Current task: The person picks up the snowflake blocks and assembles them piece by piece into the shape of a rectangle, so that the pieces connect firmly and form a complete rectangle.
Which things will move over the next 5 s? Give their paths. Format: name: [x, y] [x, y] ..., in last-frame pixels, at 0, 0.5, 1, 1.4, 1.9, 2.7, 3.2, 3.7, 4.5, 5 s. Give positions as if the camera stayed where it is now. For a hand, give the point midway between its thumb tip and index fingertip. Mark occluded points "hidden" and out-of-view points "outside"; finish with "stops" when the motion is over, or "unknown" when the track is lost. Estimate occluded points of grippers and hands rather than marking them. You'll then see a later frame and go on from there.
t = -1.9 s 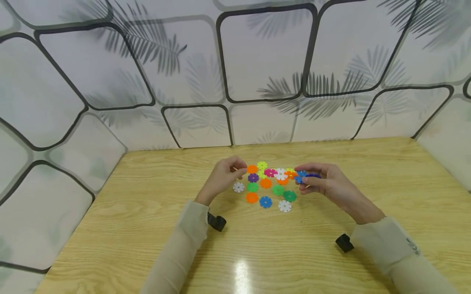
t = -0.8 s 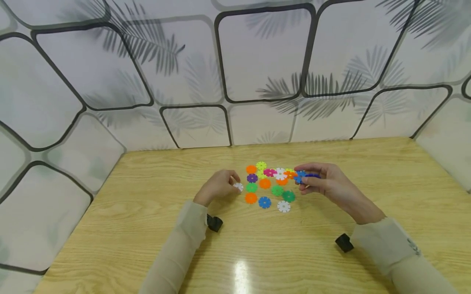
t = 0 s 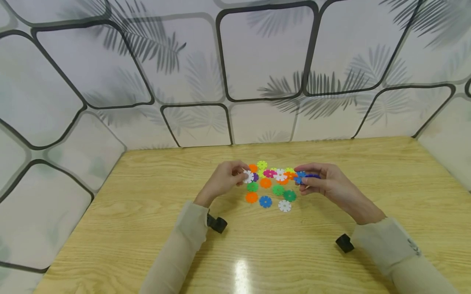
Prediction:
white snowflake block: [248, 176] [252, 175] [255, 175] [256, 175] [257, 174] [258, 175] [260, 174] [261, 173] [262, 173] [264, 161]
left hand: [249, 174] [251, 173] [255, 174] [257, 171] [258, 171] [260, 172] [262, 171] [262, 171] [263, 170] [264, 164]

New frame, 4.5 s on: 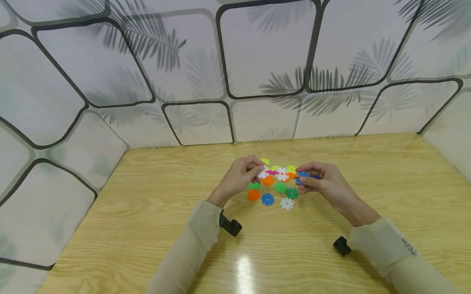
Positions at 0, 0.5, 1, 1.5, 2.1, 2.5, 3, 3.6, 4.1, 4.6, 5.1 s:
multicolored snowflake block chain: [293, 176] [295, 166] [285, 170] [267, 182] [267, 187] [270, 190] [272, 195] [271, 204] [269, 210] [267, 213] [267, 213]
white snowflake block: [263, 171] [265, 159] [257, 159] [249, 159] [249, 162] [253, 164] [256, 168] [261, 173] [263, 178] stops
yellow snowflake block: [291, 169] [291, 169] [291, 169] [291, 169] [292, 169] [292, 169] [288, 162] [281, 168] [276, 174] [273, 177] [273, 177]
left hand: [265, 168] [266, 162] [256, 160] [249, 160] [249, 164] [253, 165] [255, 169] [261, 174] [262, 178] stops
right hand: [297, 175] [300, 167] [292, 173] [292, 163] [291, 165] [292, 169] [288, 161] [281, 170] [279, 177] [276, 180] [273, 181]

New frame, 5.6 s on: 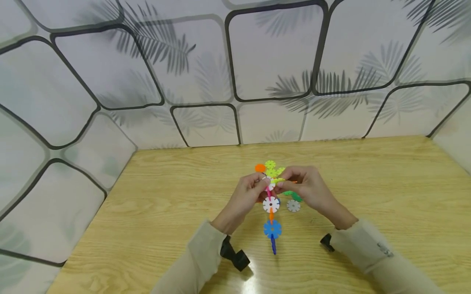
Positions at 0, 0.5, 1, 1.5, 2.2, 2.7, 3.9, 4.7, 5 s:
multicolored snowflake block chain: [272, 216] [267, 211] [264, 209] [261, 208] [261, 208] [261, 209] [261, 212] [265, 217] [265, 217]
white snowflake block: [269, 184] [264, 179] [260, 177] [260, 176] [260, 176] [260, 177] [260, 179] [262, 183] [263, 183]
yellow snowflake block: [277, 180] [274, 176] [271, 175] [269, 174] [269, 174] [270, 175] [270, 177] [273, 181] [274, 182]
dark green snowflake block: [297, 198] [297, 198] [297, 198] [297, 198] [298, 196] [297, 195] [294, 187] [287, 182] [285, 183]
left hand: [270, 183] [265, 179] [262, 178] [260, 177] [260, 177] [261, 177] [263, 177] [265, 181] [265, 182]
right hand: [277, 185] [282, 181] [293, 180] [296, 183] [297, 191] [299, 196] [293, 185] [288, 178] [286, 180]

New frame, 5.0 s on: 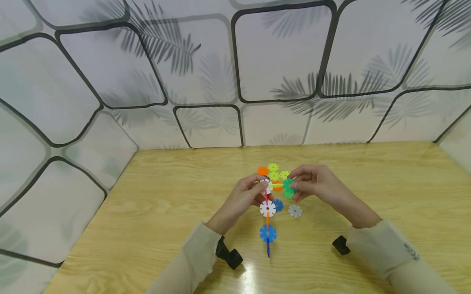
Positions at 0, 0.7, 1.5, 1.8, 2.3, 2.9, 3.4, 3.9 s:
right hand: [290, 183] [288, 186] [286, 186] [284, 185] [297, 175] [301, 174] [296, 177] [291, 179]

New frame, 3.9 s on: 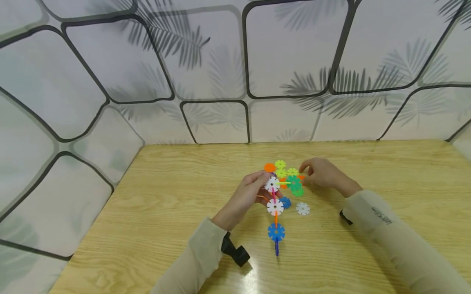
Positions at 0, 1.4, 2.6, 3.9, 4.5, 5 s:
orange snowflake block: [301, 177] [304, 177] [306, 173] [311, 176] [310, 182] [309, 182]
right hand: [299, 177] [304, 179] [307, 174] [312, 178] [312, 184] [310, 184]

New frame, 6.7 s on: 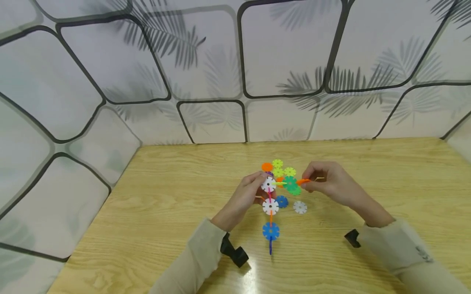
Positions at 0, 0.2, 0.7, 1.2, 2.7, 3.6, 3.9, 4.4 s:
multicolored snowflake block chain: [271, 218] [265, 218] [261, 217] [265, 218] [268, 223] stops
white snowflake block: [269, 185] [266, 185] [262, 182] [263, 183] [261, 190] stops
yellow snowflake block: [280, 184] [276, 185] [273, 183] [274, 184] hidden [266, 184] stops
dark green snowflake block: [290, 184] [286, 185] [283, 184] [283, 184] [279, 184] stops
orange snowflake block: [303, 181] [299, 183] [296, 184] [296, 183] [289, 179] stops
right hand: [301, 185] [298, 187] [294, 188] [295, 188] [292, 178] [295, 188] [295, 189] [296, 185]

